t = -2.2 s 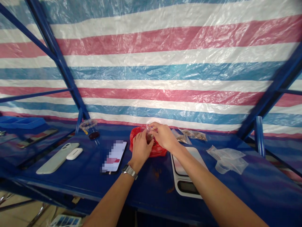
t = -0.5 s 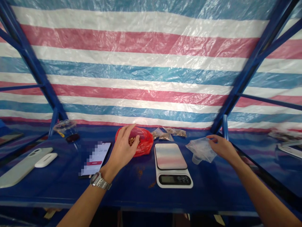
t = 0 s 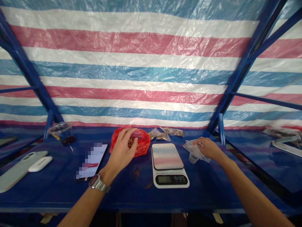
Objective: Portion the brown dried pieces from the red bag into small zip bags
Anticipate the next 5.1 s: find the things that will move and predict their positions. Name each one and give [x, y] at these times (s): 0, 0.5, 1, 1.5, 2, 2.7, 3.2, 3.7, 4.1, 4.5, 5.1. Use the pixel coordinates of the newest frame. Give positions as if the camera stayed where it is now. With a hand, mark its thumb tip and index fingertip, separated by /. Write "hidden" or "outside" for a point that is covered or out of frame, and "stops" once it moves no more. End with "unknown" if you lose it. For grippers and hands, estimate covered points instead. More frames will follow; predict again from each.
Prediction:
small clear zip bag: [167, 131] [165, 133] [148, 144] [149, 143] [151, 144] [134, 129] [129, 130] [133, 132] [192, 132] [191, 141] [192, 140]
small clear zip bag: [177, 132] [177, 132] [177, 132] [177, 132] [177, 132] [177, 132] [177, 132] [177, 132] [177, 132] [177, 132] [165, 137]
left hand: [136, 137]/[137, 129] [139, 143]/[143, 136] [147, 140]/[148, 146] [151, 142]/[152, 146] [147, 144]/[146, 150] [128, 136]/[123, 129] [134, 138]/[131, 129] [133, 140]/[131, 130] [133, 137]/[127, 123] [135, 138]/[131, 125] [136, 139]/[136, 131]
right hand: [199, 143]/[193, 144] [167, 134]/[165, 135] [158, 152]/[149, 144] [149, 144]/[149, 146] [151, 145]/[151, 149] [136, 128]/[138, 122] [133, 131]/[131, 120] [140, 130]/[136, 124] [197, 134]/[194, 128] [197, 141]/[189, 140] unknown

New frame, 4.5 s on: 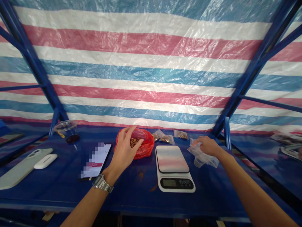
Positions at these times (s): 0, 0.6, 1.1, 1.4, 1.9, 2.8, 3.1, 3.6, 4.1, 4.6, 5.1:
small clear zip bag: [181, 134] [170, 138] [153, 144] [149, 146] [142, 140] [136, 132] [136, 130] [145, 129] [152, 140] [149, 136] [153, 135]
left hand: [140, 139]/[136, 125] [142, 140]/[142, 132] [152, 142]/[149, 149] [151, 142]/[148, 152] [141, 135]/[139, 140] [138, 139]/[136, 128] [137, 139]/[137, 129] [135, 138]/[131, 125] [116, 139]/[120, 132] [120, 136]/[124, 132] [114, 136]/[117, 133]

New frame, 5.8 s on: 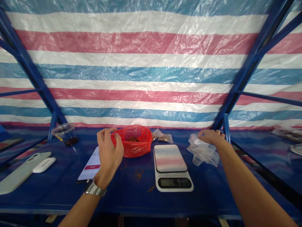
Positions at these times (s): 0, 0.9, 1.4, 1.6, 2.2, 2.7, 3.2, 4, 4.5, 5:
small clear zip bag: [166, 138] [168, 137] [153, 144] [153, 150] [149, 154] [151, 154] [135, 133] [130, 133] [131, 133] [155, 125]
left hand: [116, 135]/[117, 129] [146, 142]/[152, 140] [157, 145]/[158, 141] [154, 149]/[156, 141] [156, 146]/[154, 153] [152, 144]/[152, 150] [128, 130]/[130, 132] [135, 139]/[132, 128] [133, 138]/[132, 128] [137, 139]/[133, 125]
right hand: [199, 137]/[200, 134] [174, 136]/[170, 133] [162, 144]/[162, 140] [162, 148]/[161, 146] [153, 150]/[152, 148] [155, 142]/[156, 146] [143, 129]/[146, 126] [137, 129]/[134, 122] [137, 129]/[134, 123] [164, 124]/[162, 119]

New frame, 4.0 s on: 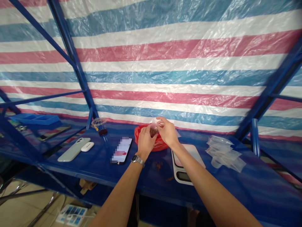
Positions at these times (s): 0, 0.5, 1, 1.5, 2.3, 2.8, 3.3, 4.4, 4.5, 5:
small clear zip bag: [154, 127] [154, 128] [174, 123] [186, 130] [203, 139] stops
small clear zip bag: [177, 134] [177, 134] [177, 134] [177, 134] [164, 132] [168, 135] [170, 131] [154, 129] stops
left hand: [156, 134]/[153, 125] [154, 133]/[152, 124] [158, 134]/[155, 121] [159, 132]/[159, 122] [168, 132]/[166, 137] [170, 135]/[170, 141] [166, 130]/[168, 135] [157, 137]/[152, 128] [157, 137]/[153, 129] [154, 135]/[152, 128]
right hand: [158, 126]/[155, 119] [159, 126]/[156, 120] [183, 123]/[181, 118] [186, 133]/[186, 134] [166, 137]/[165, 138] [171, 138]/[172, 141] [175, 128]/[173, 132] [153, 126]/[152, 117] [153, 126]/[152, 117] [155, 125]/[153, 117]

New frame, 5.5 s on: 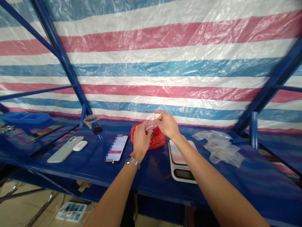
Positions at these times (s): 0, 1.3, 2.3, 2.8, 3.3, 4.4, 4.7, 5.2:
small clear zip bag: [220, 136] [220, 136] [220, 136] [220, 136] hidden [227, 119] [174, 144] [156, 138]
small clear zip bag: [152, 122] [191, 130] stops
left hand: [150, 130]/[148, 121] [131, 126]/[134, 122] [140, 143]/[140, 128] [141, 145]/[142, 130] unknown
right hand: [156, 120]/[154, 112] [167, 123]/[162, 119] [167, 140]/[159, 129] [163, 145]/[155, 132] [206, 134]/[198, 128] [223, 122]/[223, 122] [182, 153]/[179, 154] [214, 154]/[217, 147]

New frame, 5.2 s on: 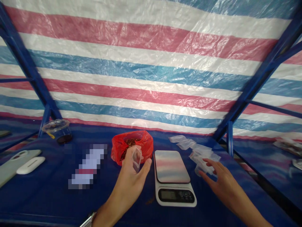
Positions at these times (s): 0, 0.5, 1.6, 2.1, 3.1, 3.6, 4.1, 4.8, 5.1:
small clear zip bag: [136, 159] [107, 150] [100, 152] [100, 149] [123, 152] [114, 152] [117, 155] [113, 154] [109, 151]
small clear plastic cup: [201, 170] [161, 149] [131, 149] [138, 143] [131, 148] [134, 148] [138, 150] [133, 152] [134, 150]
left hand: [148, 157]/[143, 153] [118, 149]/[109, 147] [112, 149]/[111, 149] [115, 144]/[111, 141] [133, 154]/[133, 147] [122, 152]/[117, 153] [124, 160]/[120, 155] [121, 156]/[120, 153] [118, 150]/[115, 150]
right hand: [200, 168]/[201, 159] [157, 154]/[154, 141] [130, 152]/[123, 152] [136, 146]/[135, 142] [132, 151]/[119, 148] [138, 150]/[128, 149] [145, 151]/[137, 151] [137, 153]/[129, 153] [133, 153]/[126, 150]

